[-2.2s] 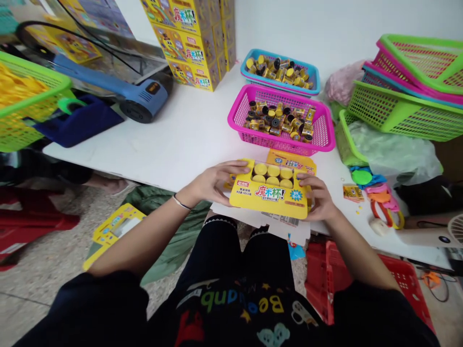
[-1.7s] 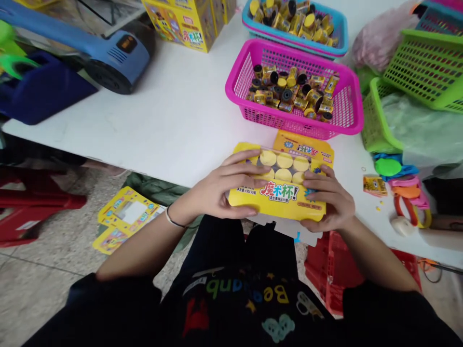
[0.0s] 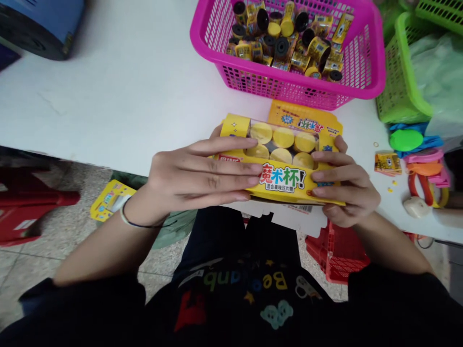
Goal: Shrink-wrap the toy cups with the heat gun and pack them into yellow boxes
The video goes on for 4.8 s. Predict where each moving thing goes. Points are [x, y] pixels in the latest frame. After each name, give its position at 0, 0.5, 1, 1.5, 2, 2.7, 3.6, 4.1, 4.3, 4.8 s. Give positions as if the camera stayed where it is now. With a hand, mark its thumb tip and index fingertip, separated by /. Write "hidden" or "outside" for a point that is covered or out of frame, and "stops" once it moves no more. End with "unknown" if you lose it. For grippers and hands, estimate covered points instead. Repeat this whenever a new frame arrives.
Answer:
yellow windowed box packed with yellow-lidded cups: [279, 162] [277, 160] [277, 160] [283, 162] [283, 159] [289, 158] [289, 155] [287, 156] stops
left hand: [247, 198]/[265, 191] [241, 189]/[251, 182] [241, 193]/[252, 184] [243, 202]/[261, 194] [218, 195]/[243, 173] [244, 188]/[249, 171] [247, 196]/[246, 184] [246, 190]/[238, 177] [247, 186]/[232, 175] [243, 185]/[205, 159]
right hand: [320, 208]/[309, 197] [316, 206]/[313, 193] [320, 203]/[313, 196] [298, 201]/[305, 192] [300, 194]/[304, 189] [307, 193]/[308, 190] [301, 193]/[308, 188] [298, 191]/[308, 186] stops

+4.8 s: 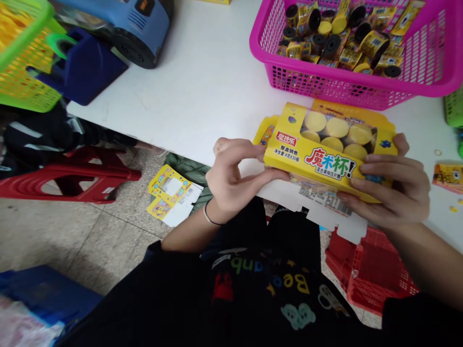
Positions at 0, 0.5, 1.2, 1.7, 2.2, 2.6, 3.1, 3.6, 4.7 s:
yellow windowed box packed with yellow-lidded cups: [329, 151] [329, 148] [332, 148] [323, 163] [326, 164] [325, 164] [328, 161] [328, 162] [325, 170]
dark blue tape dispenser: [82, 67] [82, 67] [82, 67] [71, 63] [97, 79] [115, 84] stops
strip of clear tape: hidden hidden hidden hidden hidden hidden hidden [71, 98] [56, 147]
left hand: [283, 175]/[257, 146] [284, 170]/[273, 136] [312, 185]/[311, 170] [89, 88]/[37, 75] [106, 107]/[69, 97] [116, 109]/[92, 97] [121, 110]/[100, 107] [58, 84]/[69, 96] [48, 142]/[76, 146]
right hand: [337, 191]/[350, 183] [338, 192]/[349, 185] [328, 184]/[333, 176] [324, 184]/[329, 180] [328, 183]/[334, 178] [328, 181]/[334, 176] [325, 182]/[331, 173] [325, 183]/[329, 174] [321, 191]/[332, 177]

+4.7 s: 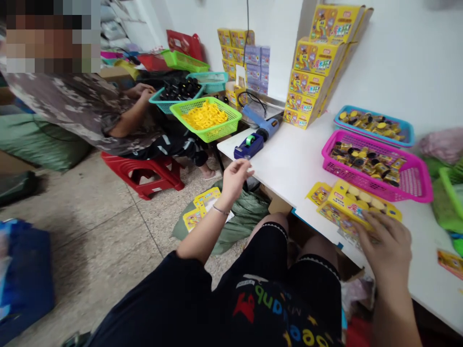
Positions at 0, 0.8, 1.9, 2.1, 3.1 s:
strip of clear tape: [247, 164] [348, 226] [350, 209] [353, 210] hidden
left hand: [251, 162]/[249, 165] [353, 231]/[338, 223] [360, 216]/[334, 210] [359, 214]/[333, 208] [289, 176]/[289, 167]
right hand: [357, 221]/[363, 214] [355, 226]/[354, 229] [356, 207]/[368, 208] [363, 204]/[369, 208] [372, 224]/[395, 208]

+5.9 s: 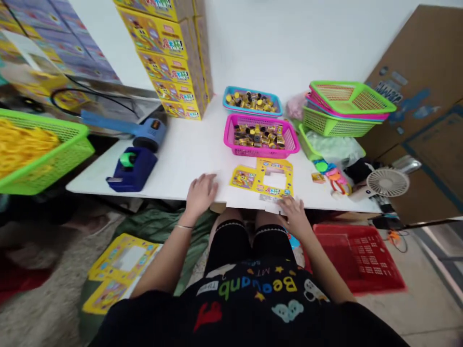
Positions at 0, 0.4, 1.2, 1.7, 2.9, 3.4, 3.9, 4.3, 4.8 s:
yellow and white folding carton: [266, 183] [266, 183] [307, 176] [318, 198] [268, 178] [272, 181] stops
left hand: [216, 187]/[215, 178] [225, 215]/[221, 201] [290, 202]/[277, 190] [290, 211]/[278, 205] [220, 173]/[220, 167] [254, 178]/[237, 162] [253, 180]/[249, 159] [261, 181]/[267, 174] [273, 194]/[269, 183]
right hand: [279, 216]/[276, 203] [289, 220]/[281, 218] [309, 222]/[310, 218] [388, 203]/[362, 177] unknown

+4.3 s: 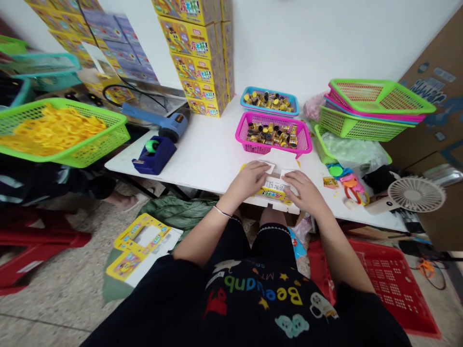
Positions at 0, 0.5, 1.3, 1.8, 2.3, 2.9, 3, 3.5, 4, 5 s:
yellow and white folding carton: [278, 183] [278, 180] [274, 181] [276, 181] [277, 180] [284, 180] [284, 179] [282, 174] [273, 176] [274, 179]
left hand: [265, 175]/[272, 169] [276, 190]/[274, 179] [261, 191]/[261, 182] [262, 192]/[262, 184] [264, 193]/[251, 164] [256, 182]/[254, 153] [257, 180]/[253, 152] [252, 180]/[244, 157] [255, 197]/[251, 161] [254, 198]/[254, 174]
right hand: [284, 190]/[278, 180] [278, 195]/[276, 179] [277, 173]/[269, 166] [278, 178]/[267, 173] [299, 153]/[294, 155] [307, 172]/[309, 154] [303, 171]/[310, 149] [291, 201]/[318, 153] [292, 214]/[287, 195] [306, 186]/[294, 176]

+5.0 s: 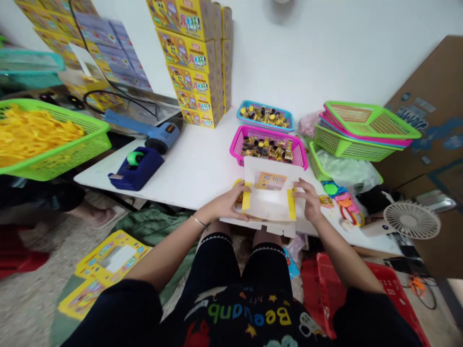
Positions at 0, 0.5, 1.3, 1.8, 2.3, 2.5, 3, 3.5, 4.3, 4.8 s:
yellow and white folding carton: [270, 198] [276, 193] [273, 194] [274, 195] [275, 201] [276, 200] [274, 193] stops
handful of yellow and black toy cups: hidden hidden [250, 144] [255, 125] [271, 198] [279, 202] [273, 198] [265, 197] stops
left hand: [248, 220]/[249, 192] [250, 154]/[249, 143] [258, 156]/[256, 150] [267, 137]/[264, 117] [284, 215]/[288, 205] [288, 212]/[292, 200] [250, 193]/[265, 179] [247, 200]/[262, 196] stops
right hand: [304, 210]/[292, 196] [296, 188]/[279, 178] [293, 187]/[278, 181] [292, 188]/[280, 183] [292, 189]/[279, 183] [293, 189]/[278, 183] [279, 194]/[272, 191] [261, 194]/[254, 191] [266, 203]/[261, 198] [263, 199]/[259, 195]

